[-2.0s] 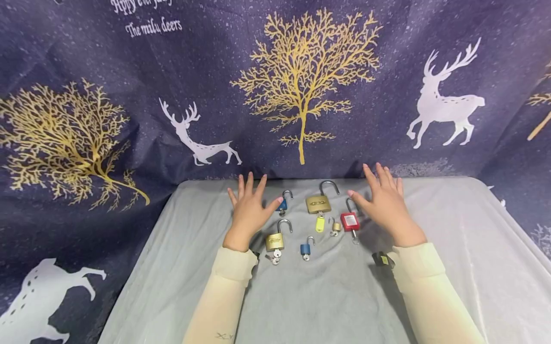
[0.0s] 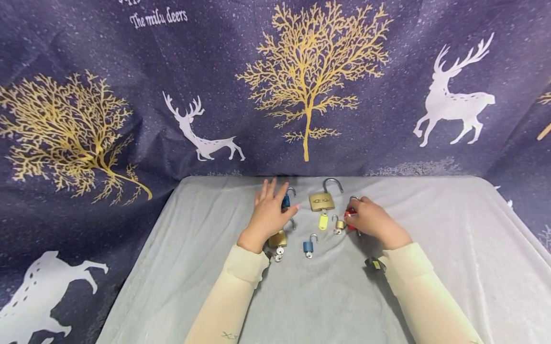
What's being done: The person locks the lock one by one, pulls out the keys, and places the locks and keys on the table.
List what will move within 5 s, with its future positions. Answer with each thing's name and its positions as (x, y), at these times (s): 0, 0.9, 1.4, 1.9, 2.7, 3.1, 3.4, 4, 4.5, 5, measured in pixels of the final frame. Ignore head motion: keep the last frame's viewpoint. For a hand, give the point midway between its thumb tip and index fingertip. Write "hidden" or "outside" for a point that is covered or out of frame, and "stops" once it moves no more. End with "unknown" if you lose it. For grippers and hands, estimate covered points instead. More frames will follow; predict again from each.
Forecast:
red padlock: (350, 218) (349, 206) (345, 198) (333, 201) (325, 201) (324, 202) (323, 203) (324, 205) (328, 210) (329, 211)
long silver key: (358, 235) hidden hidden hidden (325, 220) (325, 221) (324, 222) (324, 223) (325, 229) (325, 231)
left hand: (292, 195) (297, 201) (301, 203) (319, 207) (322, 203) (323, 205) (323, 207) (321, 208) (325, 213) (325, 213)
right hand: (347, 216) (348, 206) (342, 196) (332, 194) (328, 194) (328, 195) (328, 196) (332, 196) (336, 181) (335, 181)

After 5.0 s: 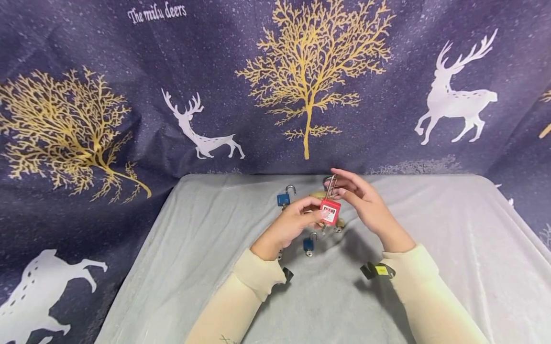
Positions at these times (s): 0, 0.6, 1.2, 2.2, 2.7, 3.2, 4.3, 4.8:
red padlock: (330, 209) (327, 207) (326, 205) (322, 199) (328, 193) stops
long silver key: (325, 229) (323, 225) hidden hidden hidden hidden (325, 208) (324, 209)
left hand: (325, 211) (323, 210) (322, 207) (316, 200) (326, 208) stops

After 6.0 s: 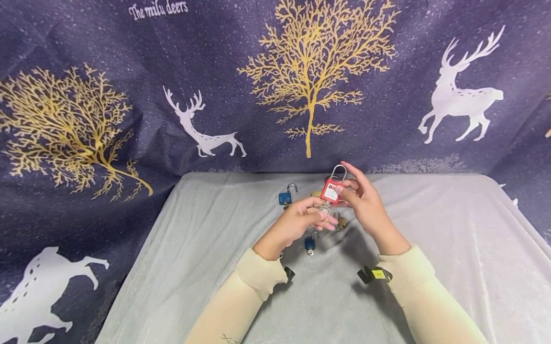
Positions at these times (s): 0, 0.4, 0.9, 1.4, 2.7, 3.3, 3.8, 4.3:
red padlock: (333, 188) (337, 186) (343, 182) (355, 179) (376, 189) (376, 198) stops
long silver key: (325, 208) (329, 209) (322, 205) (298, 189) (253, 188) (249, 195) (250, 199) (249, 202)
left hand: (328, 213) (331, 210) (323, 209) (298, 196) (251, 191) (246, 197) (247, 200) (247, 202)
right hand: (339, 176) (344, 173) (351, 168) (360, 171) (382, 182) (381, 192) (383, 195) (382, 190)

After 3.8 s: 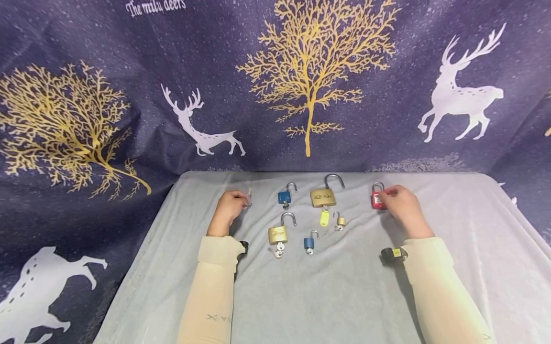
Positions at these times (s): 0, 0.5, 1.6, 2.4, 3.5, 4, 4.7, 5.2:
small brass padlock: (341, 221) (341, 221) (342, 222) (339, 221) (333, 203) (326, 202) (319, 200) (318, 200)
tiny silver key: (338, 227) (338, 227) (338, 227) (339, 229) (332, 211) (325, 210) (315, 211) (314, 211)
left hand: (246, 199) (246, 201) (243, 207) (242, 205) (272, 196) (306, 206) (318, 208) (318, 207)
right hand: (383, 194) (382, 189) (344, 214) (341, 223) (334, 206) (327, 205) (320, 206) (318, 205)

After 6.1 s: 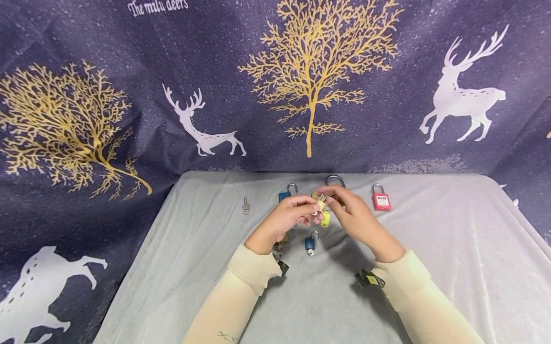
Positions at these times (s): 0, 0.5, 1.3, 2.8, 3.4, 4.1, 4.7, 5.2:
small brass padlock: (320, 204) (320, 201) (322, 199) (321, 194) (321, 194) (322, 193) stops

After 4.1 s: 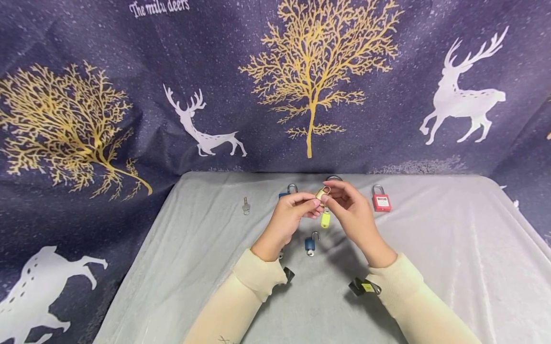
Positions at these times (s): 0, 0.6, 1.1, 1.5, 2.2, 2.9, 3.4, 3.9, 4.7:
small brass padlock: (322, 194) (322, 194) (326, 193) (326, 192) (326, 192) (345, 186) (359, 192) (367, 197) (369, 210)
tiny silver key: hidden hidden (320, 199) (319, 199) (309, 197) hidden hidden (238, 210) (234, 222)
left hand: (319, 203) (320, 202) (320, 202) (318, 199) (307, 191) (281, 183) (254, 190) (239, 201) (234, 218)
right hand: (323, 191) (324, 190) (327, 188) (328, 188) (328, 188) (345, 183) (359, 189) (367, 195) (370, 208)

